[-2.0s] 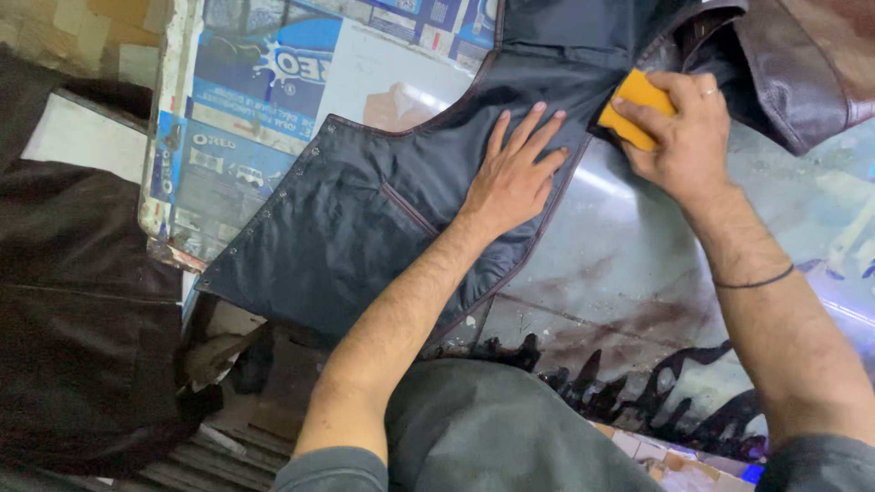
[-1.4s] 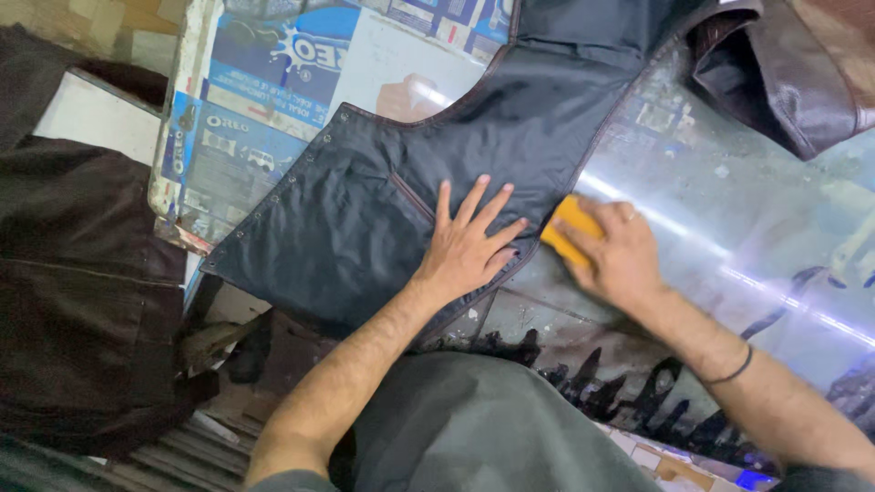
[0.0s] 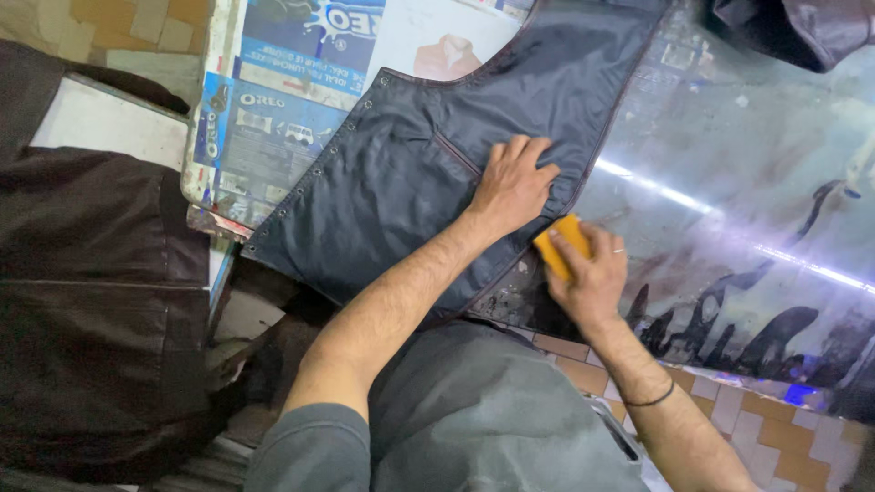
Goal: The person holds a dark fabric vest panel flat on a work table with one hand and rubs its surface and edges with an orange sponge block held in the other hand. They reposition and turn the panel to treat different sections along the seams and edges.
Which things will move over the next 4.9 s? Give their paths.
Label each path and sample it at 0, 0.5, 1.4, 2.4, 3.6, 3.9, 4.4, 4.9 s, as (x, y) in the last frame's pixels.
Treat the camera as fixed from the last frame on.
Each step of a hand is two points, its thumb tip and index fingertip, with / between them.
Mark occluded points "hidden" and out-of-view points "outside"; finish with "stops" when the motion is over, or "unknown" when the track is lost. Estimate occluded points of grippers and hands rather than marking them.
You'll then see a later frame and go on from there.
dark-lined brown leather vest: (458, 144) (472, 182) (490, 132) (488, 138) (468, 95) (496, 61) (491, 37) (500, 36)
orange sponge block: (561, 246) (607, 329) (613, 180) (601, 185) (679, 264) (652, 244) (620, 131) (612, 61)
left hand: (546, 191)/(564, 174) (594, 163)/(600, 157) (550, 247)/(559, 218) (541, 247)/(554, 219) (375, 277)/(399, 231) (520, 180)/(530, 145) (551, 91)/(546, 17) (546, 100)/(536, 22)
right hand: (547, 272)/(545, 238) (589, 330)/(616, 311) (616, 220)/(604, 184) (601, 221)/(586, 192) (681, 276)/(698, 252) (672, 257)/(677, 225) (603, 146)/(642, 116) (591, 86)/(608, 41)

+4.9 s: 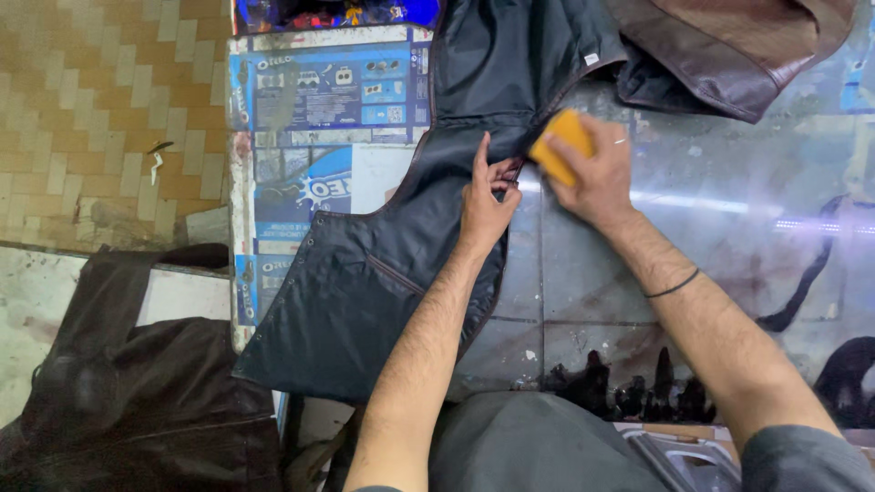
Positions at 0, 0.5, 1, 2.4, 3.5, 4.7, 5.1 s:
dark-lined brown leather vest: (458, 150) (460, 166) (455, 178) (435, 217) (404, 280) (358, 356) (359, 359)
orange sponge block: (561, 146) (553, 167) (517, 259) (487, 349) (476, 417) (382, 491) outside
left hand: (517, 187)/(485, 131) (478, 300)/(454, 255) (462, 345)/(460, 327) (449, 369)/(450, 346) (391, 425)/(394, 406) outside outside
right hand: (551, 168)/(549, 134) (532, 203)/(534, 170) (527, 269)/(505, 248) (512, 350)/(486, 327) (487, 402)/(499, 389) (410, 484)/(396, 464) outside

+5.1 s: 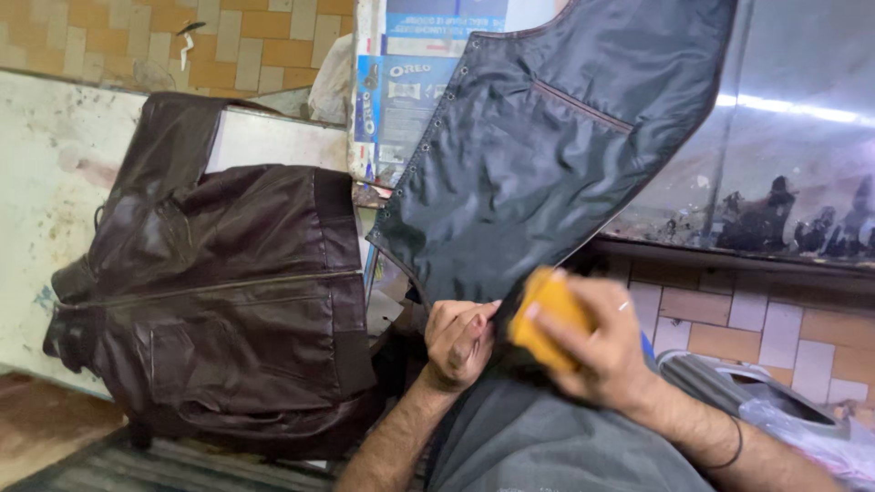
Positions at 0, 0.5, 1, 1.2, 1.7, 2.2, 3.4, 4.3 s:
dark-lined brown leather vest: (554, 130) (594, 98) (635, 21) outside outside outside outside outside
orange sponge block: (548, 318) (640, 228) outside outside outside hidden outside outside
left hand: (490, 313)/(481, 315) (474, 314)/(457, 312) (502, 286)/(515, 266) (517, 172)/(521, 146) outside (534, 120)/(525, 91) outside outside
right hand: (551, 337)/(544, 302) (630, 237)/(647, 210) (864, 171)/outside outside outside outside outside outside

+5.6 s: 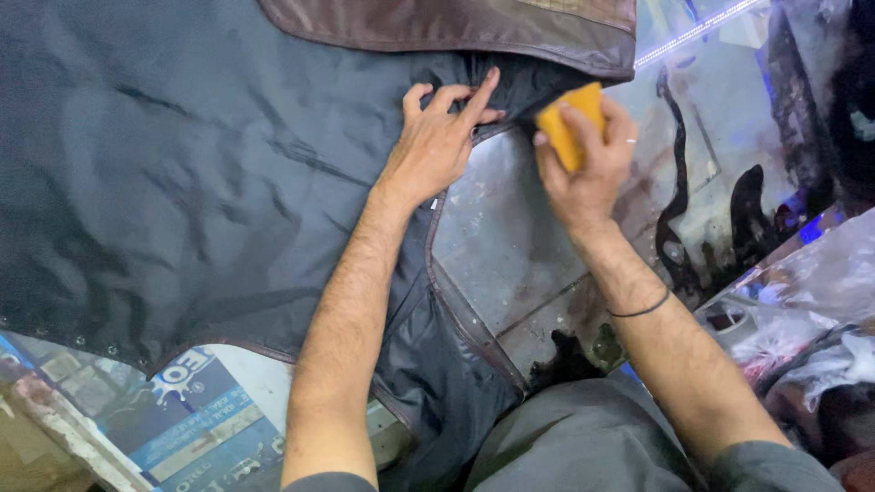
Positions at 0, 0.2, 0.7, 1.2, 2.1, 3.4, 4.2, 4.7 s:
dark-lined brown leather vest: (273, 178) (277, 174) (264, 189) (264, 203) (263, 220) (264, 236) (259, 222) (252, 203)
orange sponge block: (570, 123) (571, 118) (499, 156) (502, 157) (475, 194) (463, 233) (466, 275) (512, 157)
left hand: (467, 137)/(491, 71) (460, 139)/(483, 71) (443, 150)/(462, 92) (432, 195)/(430, 122) (430, 198)/(432, 135) (437, 206)/(440, 194) (430, 208)/(435, 194) (422, 210)/(430, 195)
right hand: (539, 142)/(559, 113) (528, 135)/(546, 109) (495, 164)/(505, 134) (484, 179)/(487, 152) (480, 216)/(462, 191) (476, 260)/(444, 241) (487, 287)/(446, 272) (496, 179)/(498, 153)

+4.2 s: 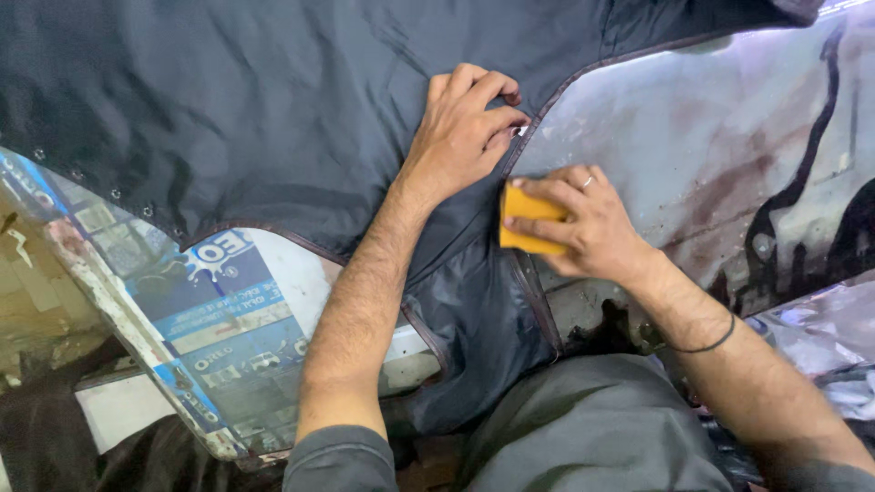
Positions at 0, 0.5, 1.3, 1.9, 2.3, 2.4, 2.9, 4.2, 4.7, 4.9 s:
dark-lined brown leather vest: (321, 109) (319, 84) (335, 58) (324, 67) (332, 80) (336, 82) (343, 92) (376, 62) (350, 65) (346, 66)
orange sponge block: (535, 219) (628, 93) (701, 147) (601, 87) (653, 80) (647, 97) (625, 142) (675, 188) (687, 184) (692, 181)
left hand: (509, 137)/(520, 121) (499, 138)/(514, 121) (547, 111)/(571, 58) (528, 81)/outside (534, 125)/(543, 33) (521, 169)/(522, 84) (487, 248)/(460, 190) (552, 163)/(545, 122) (528, 112)/(521, 100) (536, 88)/(538, 78)
right hand: (545, 239)/(510, 212) (590, 121)/(607, 88) (676, 147)/(723, 124) (576, 102)/(615, 71) (603, 93)/(646, 66) (604, 107)/(650, 80) (590, 163)/(640, 133) (669, 200)/(710, 169) (688, 197)/(723, 166) (693, 195)/(729, 162)

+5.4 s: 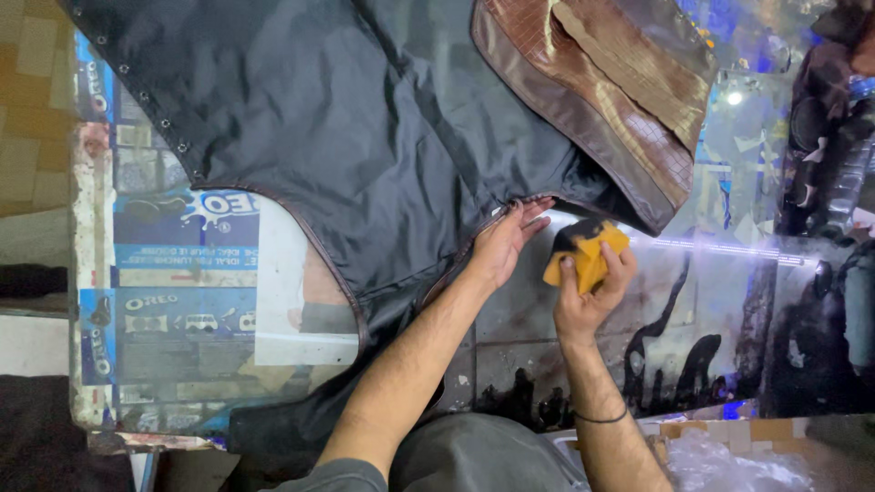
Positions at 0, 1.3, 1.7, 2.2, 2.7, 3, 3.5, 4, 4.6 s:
dark-lined brown leather vest: (396, 130) (391, 146) (387, 146) (389, 125) (387, 99) (386, 90) (311, 85) (332, 125) (345, 137)
orange sponge block: (584, 254) (568, 229) (585, 238) (685, 311) stops
left hand: (517, 203)/(537, 202) (525, 216)/(531, 210) (520, 213)/(530, 207) (533, 219)/(534, 211) (548, 203)/(552, 207) (536, 159)/(557, 174) (320, 142)/(334, 149) (345, 174)/(341, 183) (304, 174)/(320, 172)
right hand: (569, 260)/(604, 246) (547, 237)/(569, 219) (558, 242)/(583, 227) (659, 306)/(702, 297) (523, 117)/(523, 68) (557, 24)/(563, 2) (683, 133)/(726, 110) (675, 207)/(743, 179) (511, 213)/(501, 178)

